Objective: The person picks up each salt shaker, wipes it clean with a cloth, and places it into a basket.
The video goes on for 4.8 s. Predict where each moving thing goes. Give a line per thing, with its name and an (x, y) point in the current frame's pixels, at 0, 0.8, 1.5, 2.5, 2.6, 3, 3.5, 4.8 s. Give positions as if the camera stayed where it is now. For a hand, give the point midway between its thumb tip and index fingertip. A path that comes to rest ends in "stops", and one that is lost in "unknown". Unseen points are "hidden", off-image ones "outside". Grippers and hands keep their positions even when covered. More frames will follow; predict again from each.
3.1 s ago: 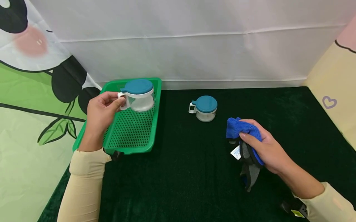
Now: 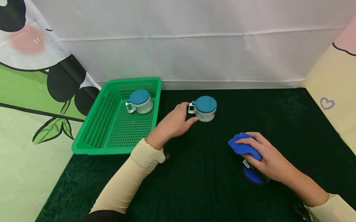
salt shaker with teal lid: (205, 109) (205, 109) (206, 108) (214, 110) (216, 110) (214, 109) (213, 110) (213, 115)
blue and gray cloth: (247, 153) (245, 156) (259, 126) (261, 116) (257, 116) (243, 125) (239, 128) (239, 125)
left hand: (187, 110) (186, 106) (186, 105) (195, 112) (197, 112) (192, 110) (190, 111) (190, 115)
right hand: (234, 148) (232, 155) (246, 125) (250, 106) (248, 105) (235, 110) (233, 113) (232, 115)

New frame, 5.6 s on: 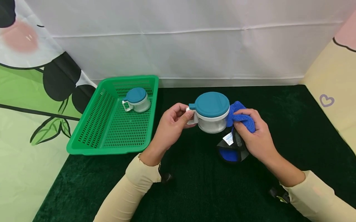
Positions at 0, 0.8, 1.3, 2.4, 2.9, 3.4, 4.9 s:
salt shaker with teal lid: (211, 112) (214, 114) (214, 113) (214, 110) (215, 108) (215, 106) (216, 109)
blue and gray cloth: (238, 128) (242, 123) (242, 119) (231, 117) (225, 117) (219, 120) (239, 127)
left hand: (187, 112) (189, 113) (190, 110) (194, 110) (196, 110) (196, 109) (190, 112)
right hand: (230, 116) (234, 111) (232, 116) (217, 124) (212, 124) (207, 125) (234, 110)

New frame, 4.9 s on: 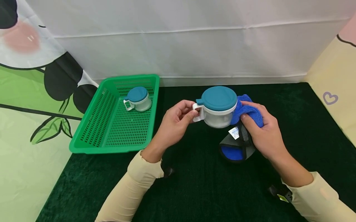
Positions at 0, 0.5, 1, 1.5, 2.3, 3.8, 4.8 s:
salt shaker with teal lid: (218, 107) (220, 117) (219, 126) (222, 126) (224, 132) (222, 143) (224, 141)
blue and gray cloth: (242, 125) (251, 121) (252, 139) (250, 134) (252, 123) (243, 122) (245, 128)
left hand: (192, 110) (192, 119) (190, 123) (192, 123) (194, 128) (194, 132) (194, 132)
right hand: (237, 107) (239, 100) (230, 116) (229, 111) (231, 107) (223, 116) (221, 121)

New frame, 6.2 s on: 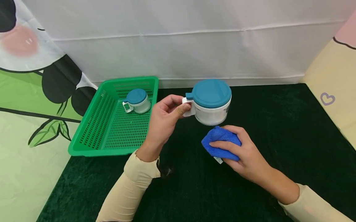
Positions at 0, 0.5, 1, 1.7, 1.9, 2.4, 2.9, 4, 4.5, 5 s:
salt shaker with teal lid: (211, 101) (212, 108) (217, 113) (226, 126) (227, 127) (215, 115) (228, 126) (224, 125) (225, 124) (222, 117)
blue and gray cloth: (221, 144) (258, 121) (246, 118) (249, 109) (229, 100) (239, 114) (247, 108) (233, 104) (232, 102) (247, 103)
left hand: (182, 104) (185, 109) (191, 112) (199, 127) (202, 126) (194, 118) (200, 124) (199, 118) (199, 117) (196, 114)
right hand: (212, 150) (254, 113) (239, 101) (226, 98) (217, 107) (228, 123) (225, 98) (223, 114) (222, 112) (231, 106)

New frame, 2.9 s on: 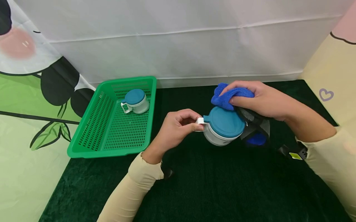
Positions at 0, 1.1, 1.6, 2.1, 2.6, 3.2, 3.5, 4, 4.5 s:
salt shaker with teal lid: (224, 126) (220, 125) (221, 124) (218, 117) (211, 117) (212, 110) (206, 109) (182, 95) (141, 95)
blue and gray cloth: (242, 107) (228, 104) (226, 102) (241, 102) (222, 112) (241, 115) (231, 139) (236, 151) (254, 143)
left hand: (197, 124) (195, 118) (196, 117) (192, 114) (193, 110) (185, 108) (178, 103) (155, 94) (116, 93)
right hand: (220, 98) (218, 114) (217, 112) (226, 106) (212, 122) (229, 96) (219, 116) (224, 132) (249, 120)

